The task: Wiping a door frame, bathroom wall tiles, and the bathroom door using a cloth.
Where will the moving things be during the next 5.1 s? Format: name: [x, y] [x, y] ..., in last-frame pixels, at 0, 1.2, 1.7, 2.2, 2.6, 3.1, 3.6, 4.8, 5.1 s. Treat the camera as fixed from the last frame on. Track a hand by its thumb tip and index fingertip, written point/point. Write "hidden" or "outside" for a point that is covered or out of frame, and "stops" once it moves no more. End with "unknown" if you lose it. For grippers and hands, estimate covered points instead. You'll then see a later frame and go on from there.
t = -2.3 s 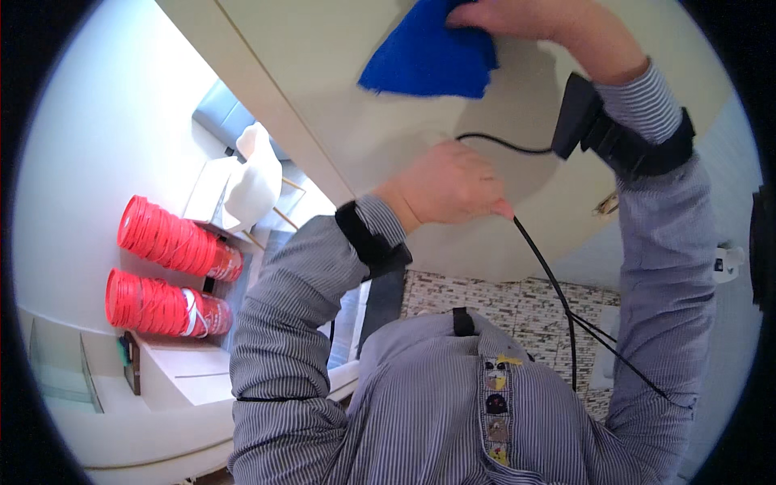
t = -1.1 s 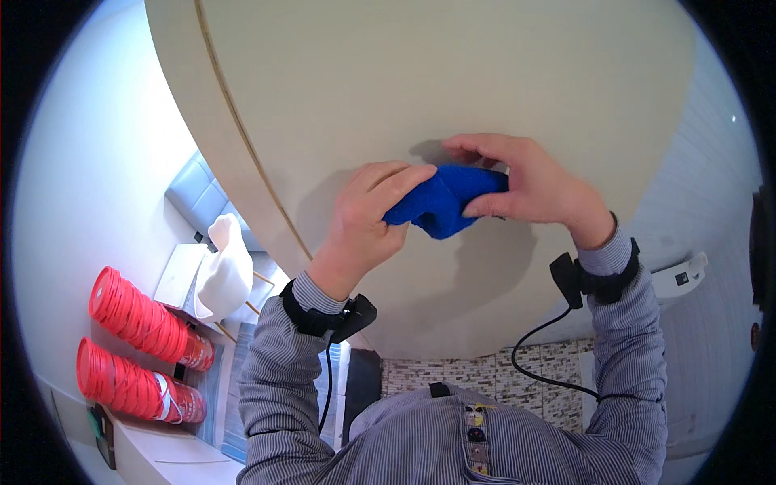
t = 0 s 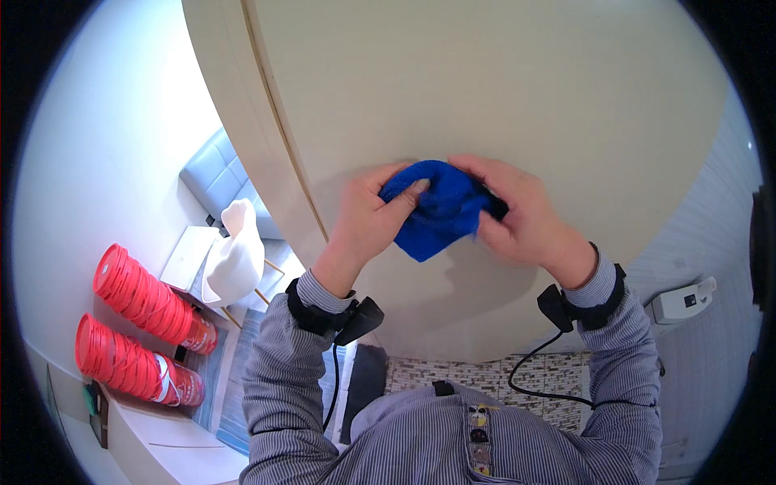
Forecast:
blue cloth: [439, 209] [407, 90] [355, 153] [379, 103] [519, 100] [574, 111] [482, 85] [471, 111] [585, 134]
left hand: [421, 184]/[424, 170] [419, 161]/[408, 107] [386, 211]/[353, 170] [404, 166]/[372, 117] [522, 171]/[521, 119] [570, 175]/[574, 135] [485, 154]/[482, 107] [492, 172]/[474, 117] [588, 192]/[583, 152]
right hand: [466, 221]/[452, 160] [393, 149]/[378, 98] [348, 209]/[321, 171] [368, 164]/[349, 125] [513, 159]/[510, 117] [572, 161]/[571, 125] [476, 144]/[472, 104] [472, 169]/[461, 133] [586, 184]/[588, 150]

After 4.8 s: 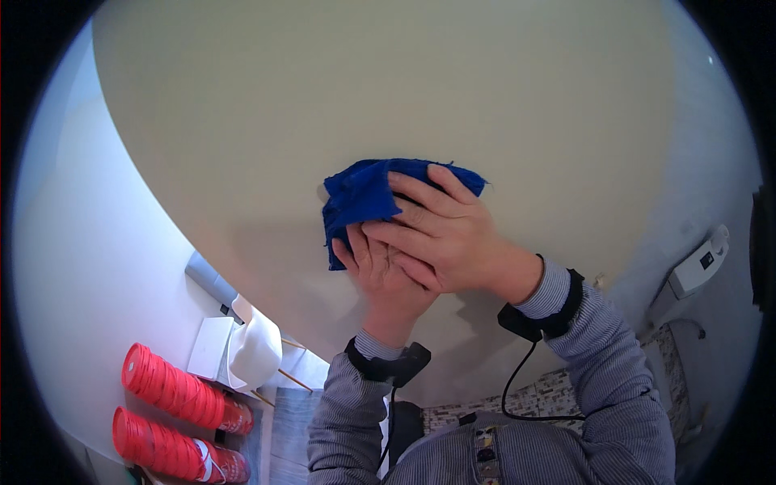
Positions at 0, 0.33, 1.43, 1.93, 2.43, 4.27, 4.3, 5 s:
blue cloth: [388, 198] [518, 170] [482, 238] [333, 285] [384, 292] [403, 324] [396, 324] [403, 336]
left hand: [433, 245]/[393, 202] [541, 226]/[525, 187] [487, 286]/[485, 264] [371, 319]/[339, 297] [435, 324]/[406, 305] [427, 365]/[420, 351] [418, 365]/[411, 351] [436, 366]/[423, 353]
right hand: [400, 258]/[376, 231] [529, 227]/[519, 193] [482, 281]/[474, 254] [336, 333]/[317, 318] [399, 338]/[381, 324] [415, 349]/[395, 341] [404, 350]/[384, 343] [416, 356]/[395, 354]

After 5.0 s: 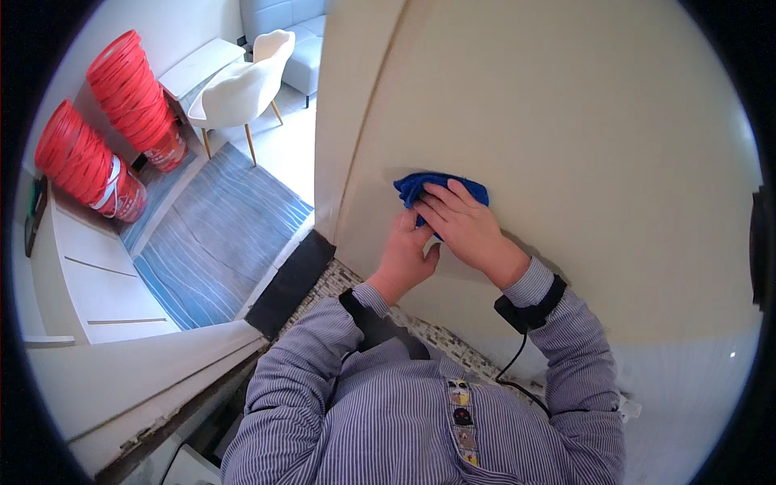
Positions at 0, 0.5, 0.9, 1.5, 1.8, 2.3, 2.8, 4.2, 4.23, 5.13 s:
blue cloth: [439, 194] [524, 282] [540, 299] [426, 223] [366, 188] [377, 208] [460, 286] [355, 228] [353, 227] [438, 307]
left hand: [433, 249]/[436, 226] [506, 328]/[516, 308] [512, 337]/[525, 321] [421, 263]/[420, 242] [376, 231]/[361, 203] [401, 248]/[376, 220] [473, 325]/[459, 299] [374, 250]/[359, 238] [372, 249]/[358, 237] [456, 330]/[446, 314]
right hand: [437, 225]/[420, 203] [521, 308]/[511, 289] [534, 321]/[526, 304] [425, 252]/[411, 232] [367, 218]/[355, 200] [382, 237]/[369, 220] [464, 310]/[454, 296] [356, 250]/[348, 238] [355, 249]/[346, 237] [443, 324]/[436, 314]

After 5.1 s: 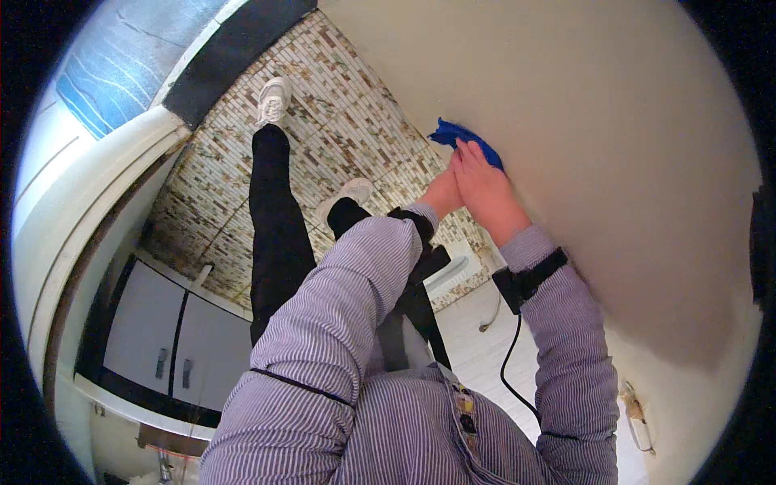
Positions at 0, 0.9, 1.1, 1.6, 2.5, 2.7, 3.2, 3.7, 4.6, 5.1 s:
blue cloth: [466, 141] [418, 76] [380, 20] outside [667, 335] [699, 400] [673, 474] [678, 452] hidden [671, 463]
left hand: [474, 189]/[470, 154] [431, 116]/[433, 93] [394, 59]/[402, 36] outside [608, 356]/[645, 341] [653, 408]/[687, 399] [649, 474]/[670, 479] [652, 458]/[664, 471] [642, 475]/outside [648, 452]/[658, 469]
right hand: [464, 177]/[459, 154] [412, 104]/[401, 82] [373, 50]/[359, 30] outside [620, 364]/[654, 368] [664, 416]/[688, 434] [663, 466]/[668, 480] [682, 433]/[687, 442] unknown

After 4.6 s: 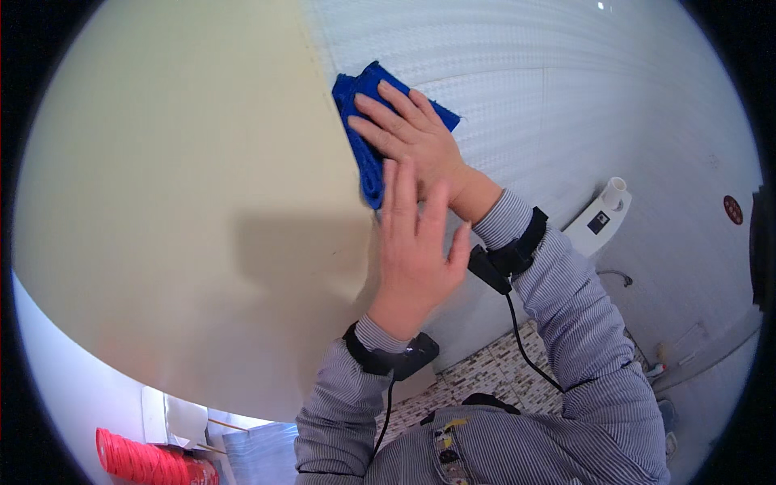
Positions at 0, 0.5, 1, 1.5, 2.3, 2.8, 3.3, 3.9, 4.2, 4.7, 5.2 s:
blue cloth: [382, 121] [466, 90] [511, 88] [407, 122] [518, 83] [560, 70] [593, 103] [538, 158] [478, 184] [421, 247] [506, 220]
left hand: [461, 225]/[438, 174] [506, 151]/[492, 103] [551, 151]/[544, 111] [460, 174]/[402, 140] [554, 140]/[528, 98] [571, 102]/[573, 81] [600, 132]/[603, 115] [544, 199]/[548, 180] [495, 226]/[489, 203] [466, 279]/[431, 270] [544, 250]/[520, 236]
right hand: [378, 165]/[353, 122] [468, 112]/[463, 82] [504, 107]/[516, 82] [400, 158]/[386, 130] [519, 106]/[518, 82] [571, 94]/[574, 73] [594, 123]/[603, 109] [545, 176]/[552, 155] [487, 201]/[477, 183] [441, 275]/[418, 273] [530, 231]/[509, 234]

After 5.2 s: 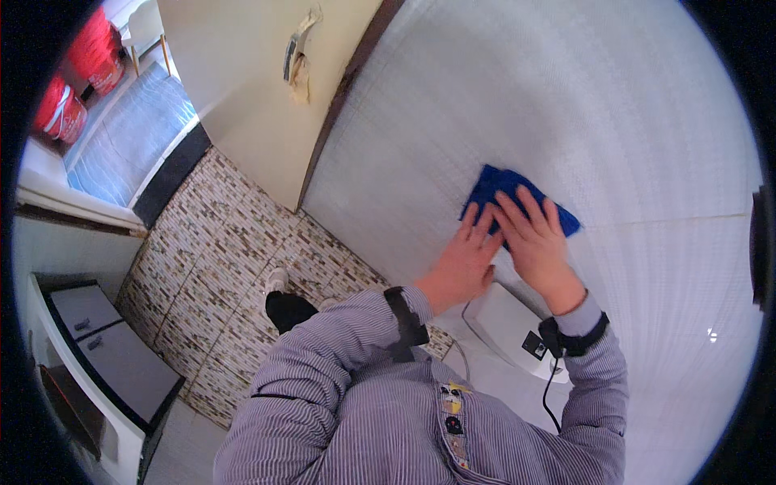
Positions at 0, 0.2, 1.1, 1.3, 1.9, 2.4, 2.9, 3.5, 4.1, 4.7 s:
blue cloth: [515, 200] [535, 221] [369, 160] [365, 169] [441, 233] [382, 177] [348, 188] [389, 230] [434, 235] [451, 250]
cream bathroom door: [261, 79] [261, 79] [261, 79] [261, 79] [261, 79] [261, 79] [261, 79] [261, 79] [261, 79] outside
left hand: [489, 271]/[499, 228] [501, 283]/[515, 244] [384, 202]/[364, 172] [387, 213]/[369, 185] [462, 279]/[453, 249] [407, 214]/[392, 192] [362, 217]/[360, 209] [410, 259]/[412, 251] [441, 287]/[443, 273] [306, 34]/[289, 1]
right hand: [512, 239]/[499, 209] [531, 252]/[520, 226] [356, 182]/[348, 168] [357, 193]/[350, 179] [441, 256]/[432, 242] [379, 199]/[372, 187] [343, 205]/[340, 198] [388, 247]/[383, 238] [435, 260]/[423, 244] [444, 266]/[444, 260]

